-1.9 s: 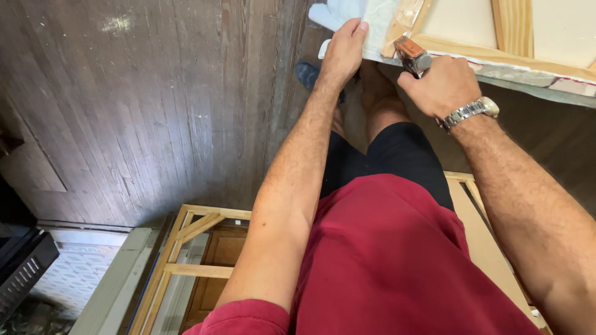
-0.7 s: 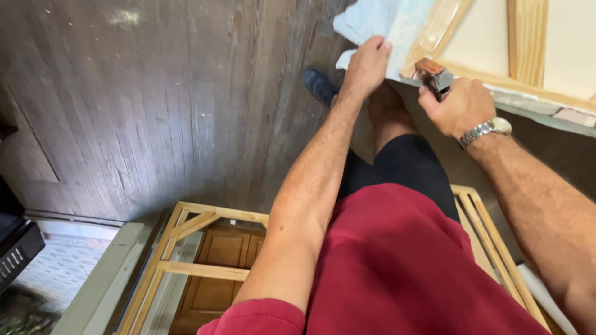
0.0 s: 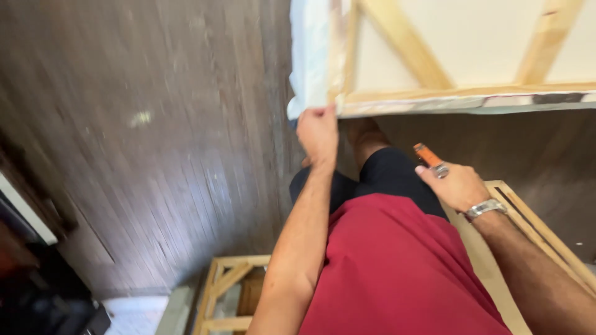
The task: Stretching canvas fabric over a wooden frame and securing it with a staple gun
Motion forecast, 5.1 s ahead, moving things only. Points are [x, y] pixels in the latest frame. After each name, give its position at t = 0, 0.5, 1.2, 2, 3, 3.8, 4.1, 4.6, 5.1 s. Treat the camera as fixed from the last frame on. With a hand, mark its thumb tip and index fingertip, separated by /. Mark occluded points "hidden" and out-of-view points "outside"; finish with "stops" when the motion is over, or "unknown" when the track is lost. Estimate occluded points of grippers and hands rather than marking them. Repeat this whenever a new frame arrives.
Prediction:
orange and brown staple gun: [431, 162] [465, 147] [576, 21] [562, 23] stops
left hand: [331, 104]/[326, 112] [316, 111]/[313, 117] [323, 109]/[319, 119] [311, 117]/[309, 124] [377, 127]/[356, 145] outside outside outside outside
right hand: [420, 168]/[430, 179] [465, 151]/[461, 167] [580, 0]/[566, 28] outside [536, 239]/[517, 239] outside outside outside outside

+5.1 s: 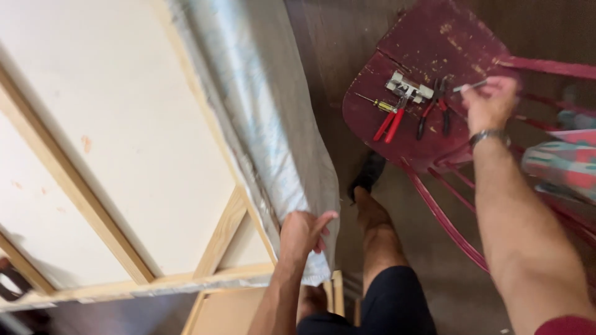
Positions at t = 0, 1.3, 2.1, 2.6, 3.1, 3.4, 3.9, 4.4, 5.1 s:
orange and brown staple gun: [11, 280] [11, 280] outside outside outside outside outside outside outside
left hand: [338, 211]/[327, 239] outside outside outside outside outside outside outside outside
right hand: [467, 90]/[490, 81] [43, 285]/[55, 273] outside outside outside outside outside outside [59, 289]/[58, 285]

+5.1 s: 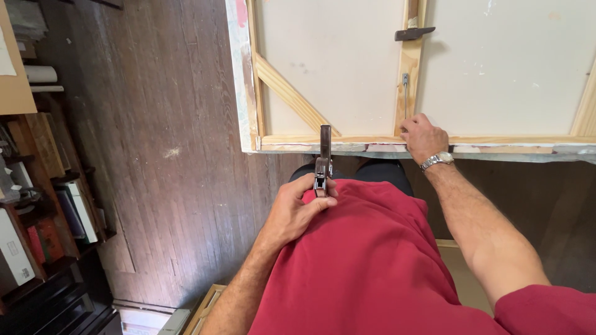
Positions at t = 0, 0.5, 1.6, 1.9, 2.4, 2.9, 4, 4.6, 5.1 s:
orange and brown staple gun: [323, 167] [337, 149] [363, 122] [367, 123] [380, 126] [383, 125] [371, 120] [334, 148] [336, 138]
metal staple pusher rod: [406, 98] [406, 98] [406, 98] [406, 98] [406, 98] [406, 98] [406, 98] [409, 96] [414, 110]
strip of staples: hidden [418, 142] [368, 165] [376, 170] [400, 168] [404, 164] hidden hidden hidden
left hand: [339, 202]/[335, 188] [345, 183]/[339, 171] [367, 161]/[369, 145] [371, 160]/[375, 143] [380, 154]/[387, 144] [382, 153]/[391, 142] [375, 152]/[373, 146] [339, 176]/[343, 167] [342, 171]/[339, 160]
right hand: [401, 135]/[403, 130] [412, 145]/[417, 131] [369, 165]/[376, 163] [380, 170]/[383, 172] [408, 166]/[409, 169] [416, 159]/[415, 164] [391, 185]/[383, 146] [400, 111]/[412, 109] [418, 112]/[418, 102]

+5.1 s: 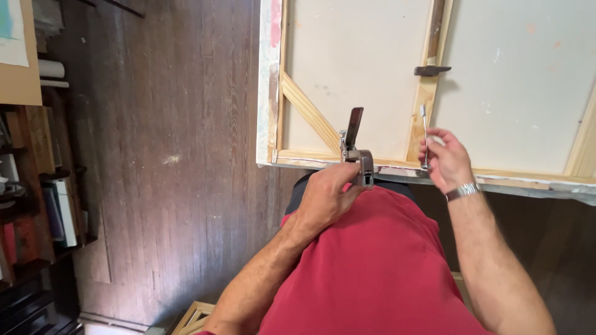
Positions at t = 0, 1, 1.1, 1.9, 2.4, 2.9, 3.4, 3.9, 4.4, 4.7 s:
orange and brown staple gun: [356, 156] [369, 157] [369, 154] [371, 154] [371, 155] [362, 153] [352, 144] [366, 141] [380, 164] [394, 180]
metal staple pusher rod: [425, 138] [449, 152] [444, 151] [424, 175] [421, 181] [393, 185] [397, 173] [404, 164] hidden hidden
left hand: [364, 185]/[364, 175] [375, 189]/[370, 181] [378, 188]/[376, 176] [378, 187]/[370, 180] [379, 189]/[369, 183] [372, 179]/[368, 179] [369, 162]/[372, 165] [382, 162]/[381, 160] [386, 193]/[386, 192] [385, 210]/[389, 206]
right hand: [428, 140]/[428, 131] [398, 173]/[404, 164] [392, 171]/[399, 163] [385, 178]/[386, 173] [440, 209]/[474, 144] [381, 191]/[407, 181] [382, 176]/[400, 165] [387, 162]/[410, 154] [468, 156]/[406, 159] [418, 164]/[390, 180]

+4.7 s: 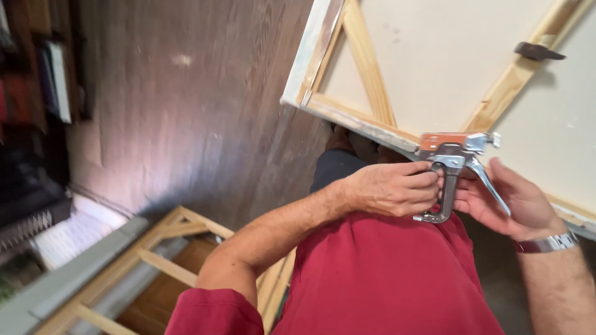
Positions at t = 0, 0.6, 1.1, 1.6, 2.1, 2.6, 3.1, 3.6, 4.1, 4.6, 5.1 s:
orange and brown staple gun: [452, 167] [392, 123] [319, 102] [314, 95] [313, 94] [312, 96] [322, 98] [316, 95] [313, 93] [444, 124] [488, 123]
left hand: [430, 199]/[435, 195] [299, 101]/[295, 104] [312, 92]/[306, 93] [313, 96]/[309, 94] [313, 96]/[310, 95] [313, 98]/[310, 97] [314, 98]/[311, 96] [312, 99]/[307, 97] [311, 97]/[307, 97] [310, 98]/[304, 97] [306, 97]/[302, 98]
right hand: [489, 159]/[442, 165] [394, 145]/[399, 141] [327, 125]/[338, 120] [321, 117]/[336, 117] [322, 116]/[335, 118] [318, 111]/[333, 116] [338, 123]/[349, 119] [329, 114]/[348, 108] [327, 108]/[345, 109] [446, 148]/[460, 154] [474, 129]/[482, 143]

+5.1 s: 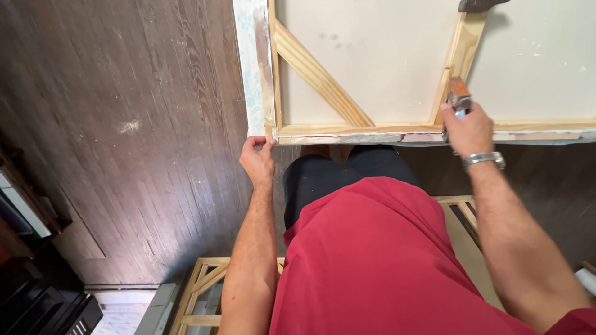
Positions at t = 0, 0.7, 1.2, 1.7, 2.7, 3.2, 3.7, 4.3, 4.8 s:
orange and brown staple gun: [457, 100] [454, 79] stops
wooden-handled hammer: [480, 5] [480, 5] [449, 35] [420, 64] [95, 164] [31, 53] [88, 22] [149, 103] [208, 105]
dark gray rectangular block: hidden hidden hidden hidden hidden outside [239, 116] [252, 116] [248, 120]
left hand: [271, 140]/[267, 142] [272, 141]/[262, 137] [266, 136]/[255, 135] [206, 96]/[203, 108] outside outside [229, 106]/[248, 111] [244, 104]/[271, 131] [239, 107]/[259, 137]
right hand: [445, 106]/[457, 113] [484, 41]/[505, 46] unknown

